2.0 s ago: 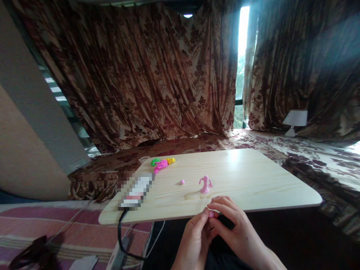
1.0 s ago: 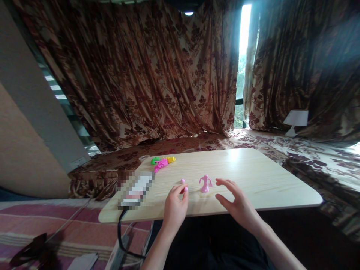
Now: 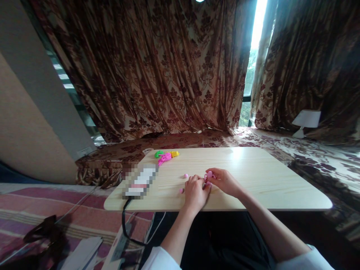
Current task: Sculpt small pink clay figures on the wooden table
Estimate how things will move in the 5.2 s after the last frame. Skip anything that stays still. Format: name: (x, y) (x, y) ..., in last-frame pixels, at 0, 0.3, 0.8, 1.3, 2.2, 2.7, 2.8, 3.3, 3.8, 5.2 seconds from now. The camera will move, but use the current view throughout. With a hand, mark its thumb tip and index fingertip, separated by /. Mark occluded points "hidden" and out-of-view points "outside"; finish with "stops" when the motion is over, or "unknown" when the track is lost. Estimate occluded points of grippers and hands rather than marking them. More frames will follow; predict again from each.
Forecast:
pink clay figure: (209, 178) (208, 178) (208, 179) (208, 179) (209, 178) (209, 178) (209, 177) (206, 174) (208, 173) (216, 190)
right hand: (208, 179)/(205, 175) (207, 179)/(205, 178) (211, 175)/(206, 173) (208, 183)/(208, 180) (209, 179)/(207, 176) (210, 180)/(207, 178) (212, 179)/(208, 174) (221, 175)/(217, 172) (214, 179)/(212, 186) (216, 182)/(214, 187)

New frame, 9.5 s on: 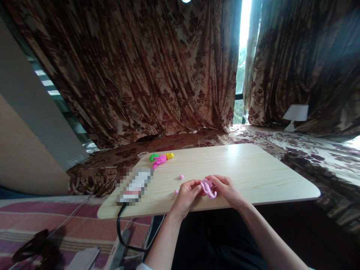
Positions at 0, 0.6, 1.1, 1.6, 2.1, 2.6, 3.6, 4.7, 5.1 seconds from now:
pink clay figure: (208, 188) (206, 188) (208, 190) (209, 189) (206, 189) (201, 181) (203, 180) stops

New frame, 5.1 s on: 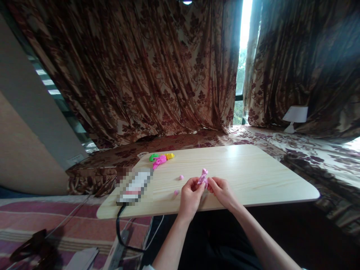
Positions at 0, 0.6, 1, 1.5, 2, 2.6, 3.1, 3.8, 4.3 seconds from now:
left hand: (205, 183)/(204, 180) (202, 184)/(201, 179) (206, 183)/(209, 184) (205, 182)/(207, 182) (204, 181)/(201, 179) (203, 181)/(202, 176) (205, 183)/(202, 177) (204, 178)/(201, 165) (203, 182)/(201, 167)
right hand: (210, 178)/(208, 188) (211, 179)/(212, 189) (210, 181)/(211, 190) (212, 178)/(211, 188) (209, 182)/(204, 180) (210, 181)/(205, 181) (209, 182)/(207, 182) (215, 183)/(210, 178) (221, 185)/(214, 182)

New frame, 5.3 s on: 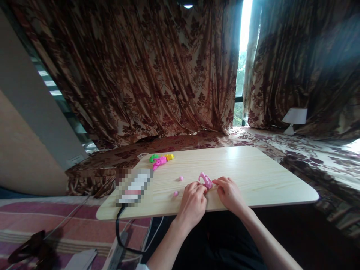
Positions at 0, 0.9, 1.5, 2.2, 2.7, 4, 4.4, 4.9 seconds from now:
left hand: (203, 196)/(211, 194) (198, 181)/(199, 182) (202, 180)/(204, 189) (205, 181)/(207, 188) (206, 180)/(208, 181) (208, 185)/(209, 180) (209, 186)/(209, 183) (209, 185)/(209, 183)
right hand: (221, 187)/(212, 182) (209, 181)/(206, 182) (209, 183)/(206, 184) (210, 181)/(209, 184) (212, 178)/(210, 185) (211, 182)/(208, 183) stops

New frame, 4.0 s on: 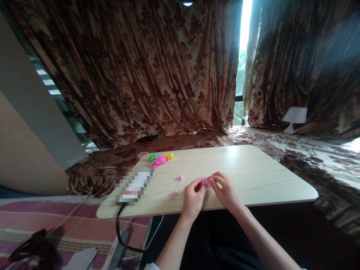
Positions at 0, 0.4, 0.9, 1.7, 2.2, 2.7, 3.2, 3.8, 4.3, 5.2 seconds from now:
left hand: (208, 183)/(208, 179) (209, 185)/(209, 182) (208, 184)/(209, 182) (206, 183)/(204, 181) (205, 183)/(204, 181) (206, 183)/(205, 181) (205, 182)/(208, 182) (202, 180)/(207, 179) (206, 183)/(206, 180) (199, 188)/(204, 186)
right hand: (211, 181)/(207, 182) (211, 182)/(208, 185) (210, 183)/(207, 185) (211, 181)/(207, 182) (209, 182)/(207, 179) (209, 184)/(204, 182) (210, 182)/(206, 180) (211, 184)/(205, 181) (215, 179)/(212, 181) (205, 180)/(201, 177)

